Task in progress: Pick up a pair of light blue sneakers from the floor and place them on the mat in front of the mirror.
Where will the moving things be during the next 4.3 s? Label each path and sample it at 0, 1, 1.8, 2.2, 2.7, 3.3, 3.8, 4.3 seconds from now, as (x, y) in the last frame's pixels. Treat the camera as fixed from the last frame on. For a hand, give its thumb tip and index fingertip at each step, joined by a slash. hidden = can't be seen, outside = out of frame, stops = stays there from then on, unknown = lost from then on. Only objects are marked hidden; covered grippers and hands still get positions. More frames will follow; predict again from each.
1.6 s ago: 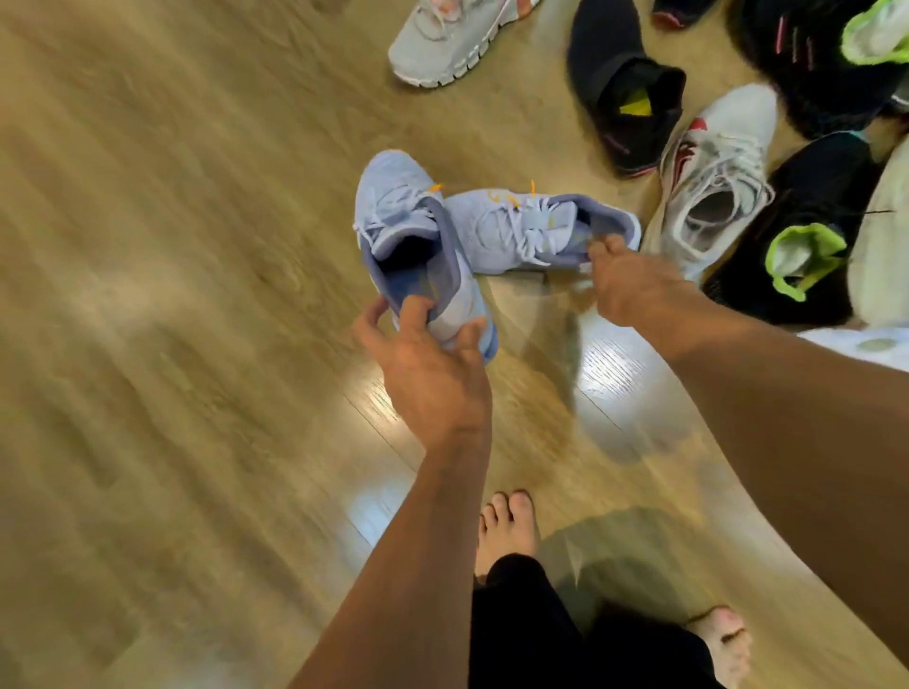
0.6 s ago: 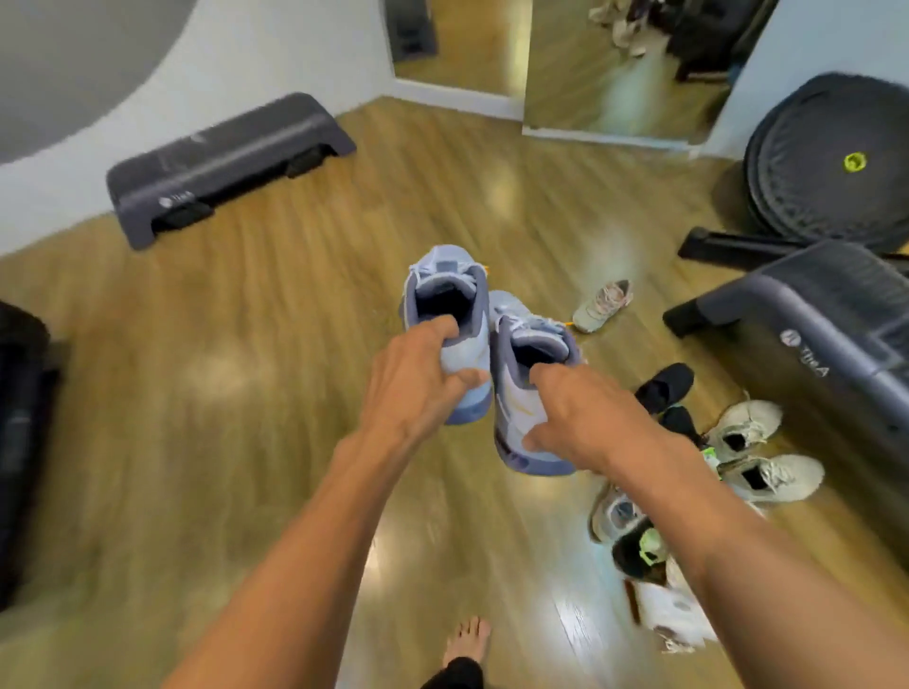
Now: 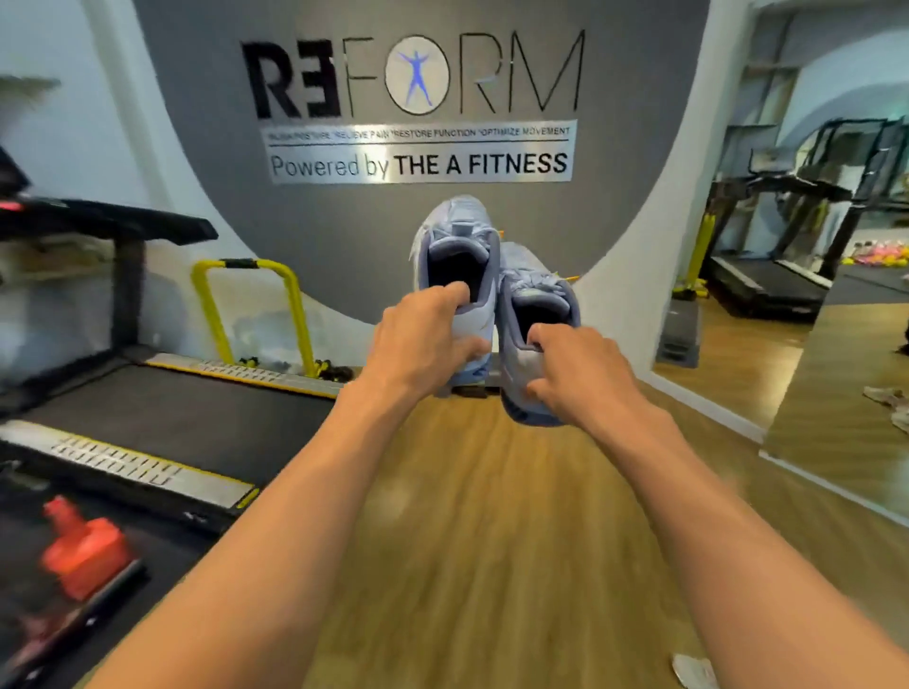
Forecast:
light blue sneaker: (456, 281) outside outside outside outside outside outside outside
light blue sneaker: (535, 324) outside outside outside outside outside outside outside
left hand: (490, 343)/(455, 324) outside outside outside outside outside outside outside
right hand: (535, 375)/(539, 358) outside outside outside outside outside outside outside

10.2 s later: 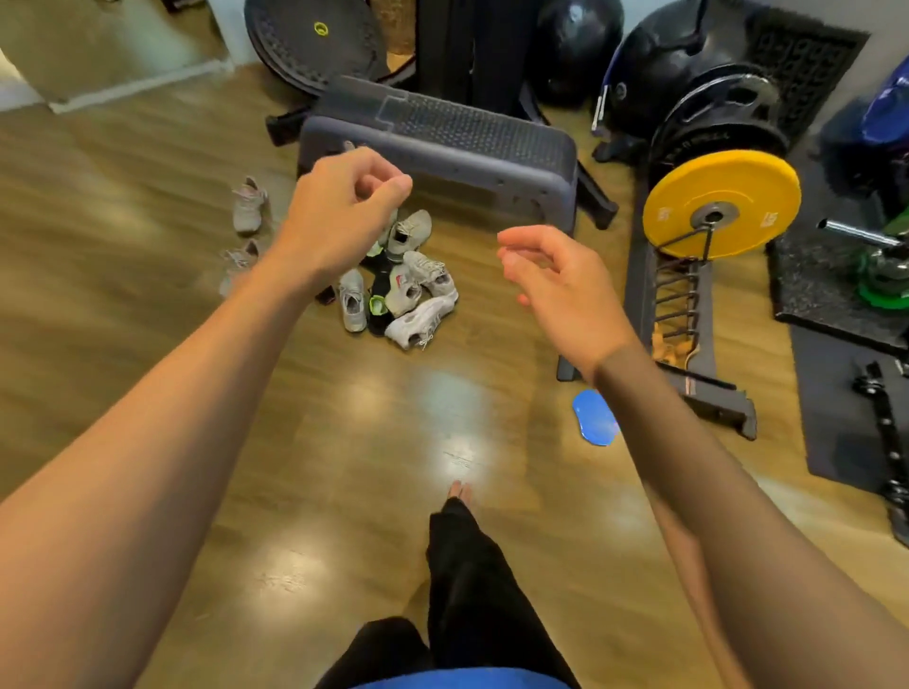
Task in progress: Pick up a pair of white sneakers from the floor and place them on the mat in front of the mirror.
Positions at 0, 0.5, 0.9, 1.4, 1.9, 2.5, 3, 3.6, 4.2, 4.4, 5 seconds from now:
white sneaker with red swoosh: (352, 300) (352, 300) (352, 300) (352, 300) (352, 300) (350, 291) (348, 299) (297, 111) outside outside hidden
white sneaker with red swoosh: (403, 290) (403, 290) (403, 290) (403, 290) (403, 290) (399, 288) (397, 278) (347, 114) outside outside hidden
left hand: (407, 174)/(408, 187) (353, 174)/(363, 193) (352, 212)/(358, 228) (389, 263)/(389, 276) (407, 303)/(414, 292) (362, 292)/(355, 288) (350, 304)/(346, 301) (315, 128)/(305, 119) outside outside unknown
right hand: (506, 256)/(494, 239) (429, 208)/(422, 203) (398, 233)/(395, 233) (403, 277)/(401, 281) (410, 295)/(409, 295) (396, 305)/(398, 302) (387, 278)/(391, 275) (350, 139)/(350, 129) outside outside unknown

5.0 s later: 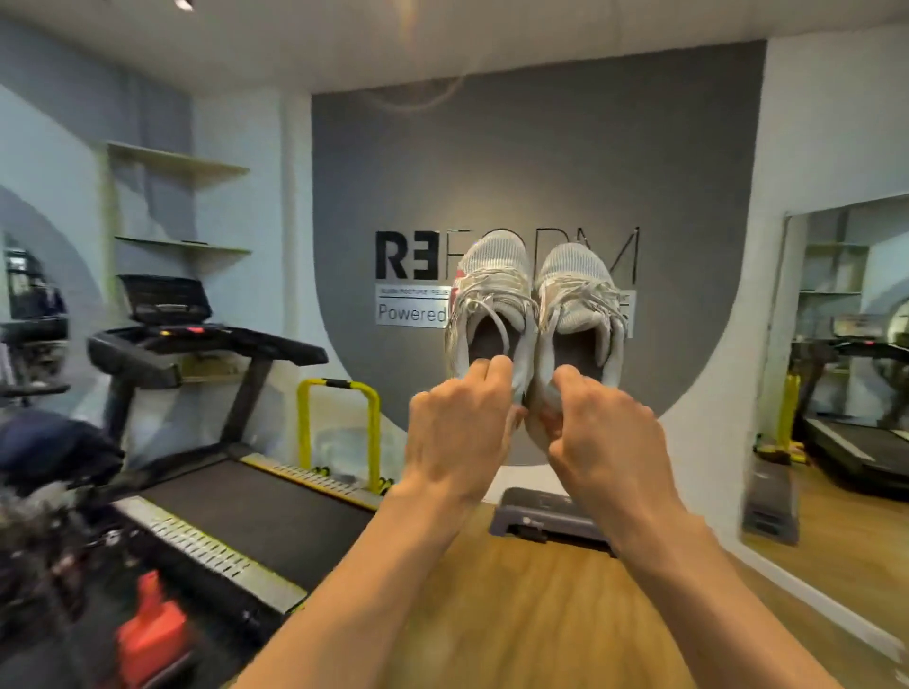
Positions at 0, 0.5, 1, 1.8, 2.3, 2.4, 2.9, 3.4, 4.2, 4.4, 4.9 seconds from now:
white sneaker with red swoosh: (491, 315) outside outside outside outside outside outside outside outside outside outside
white sneaker with red swoosh: (578, 327) outside outside outside outside outside outside outside outside outside outside
left hand: (526, 408)/(501, 393) outside outside outside outside outside outside outside outside outside outside
right hand: (553, 415)/(557, 409) outside outside outside outside outside outside outside outside outside outside

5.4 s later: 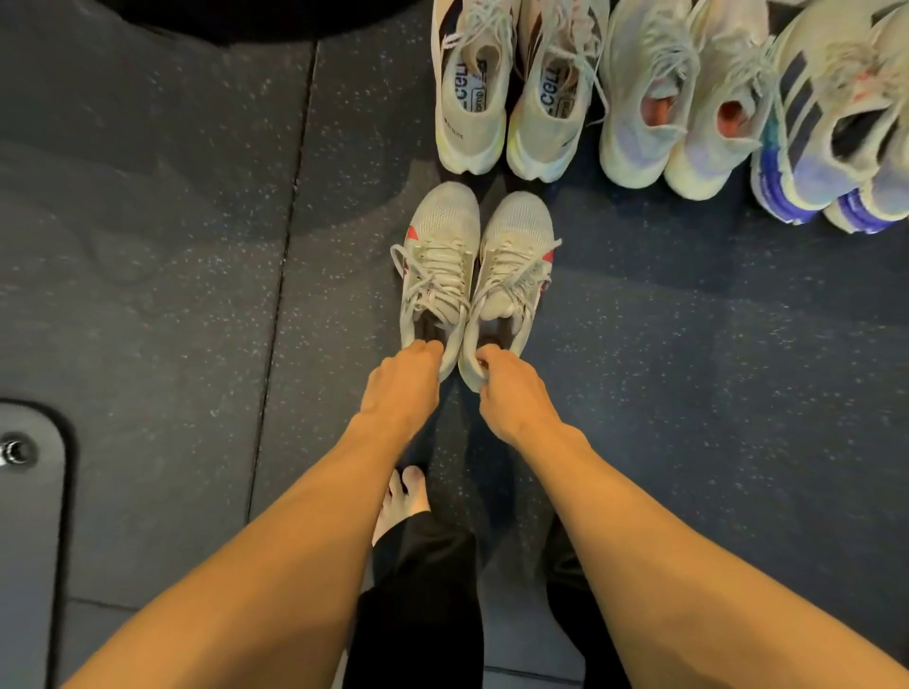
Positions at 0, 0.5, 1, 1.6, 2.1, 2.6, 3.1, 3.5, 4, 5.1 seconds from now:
white sneaker with red swoosh: (438, 277) (516, 267) (516, 267) hidden hidden hidden hidden hidden hidden hidden
white sneaker with red swoosh: (510, 284) (584, 293) (584, 293) hidden hidden hidden hidden hidden hidden hidden

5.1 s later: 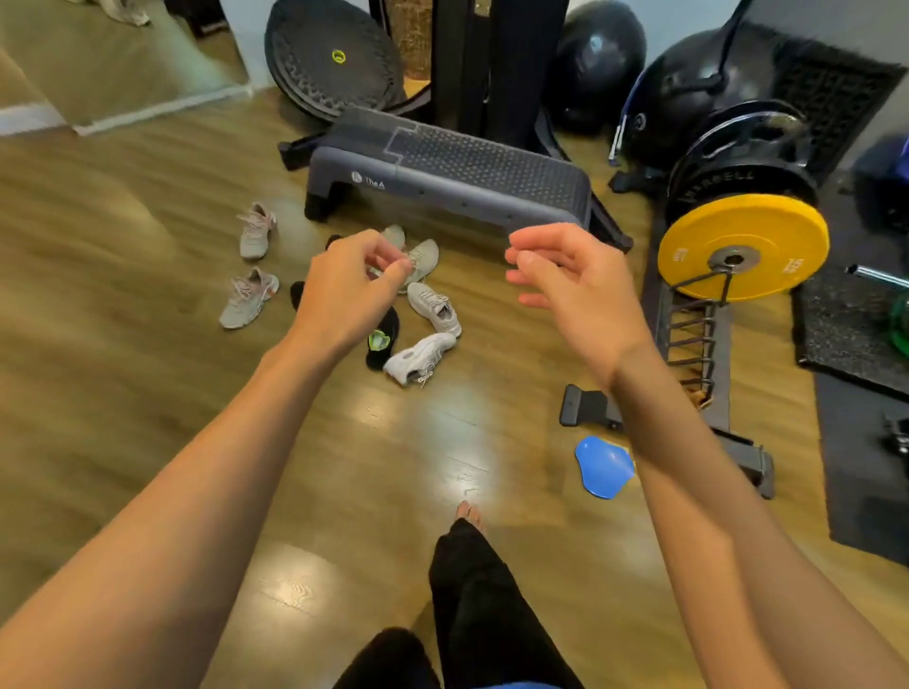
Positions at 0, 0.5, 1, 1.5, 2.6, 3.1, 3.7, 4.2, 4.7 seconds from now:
all-white sneaker: (419, 358) (419, 358) (419, 358) (419, 359) (404, 369) (366, 179) outside hidden hidden
all-white sneaker: (433, 308) (433, 308) (433, 308) (432, 305) (459, 339) (415, 194) outside hidden hidden
left hand: (407, 255)/(407, 263) (403, 238)/(400, 242) (420, 324)/(414, 321) (410, 377)/(414, 373) (419, 362)/(414, 358) (391, 202)/(380, 190) outside unknown
right hand: (521, 255)/(509, 239) (457, 217)/(449, 203) (458, 291)/(446, 287) (444, 329)/(438, 323) (457, 325)/(455, 321) (421, 196)/(412, 181) outside unknown

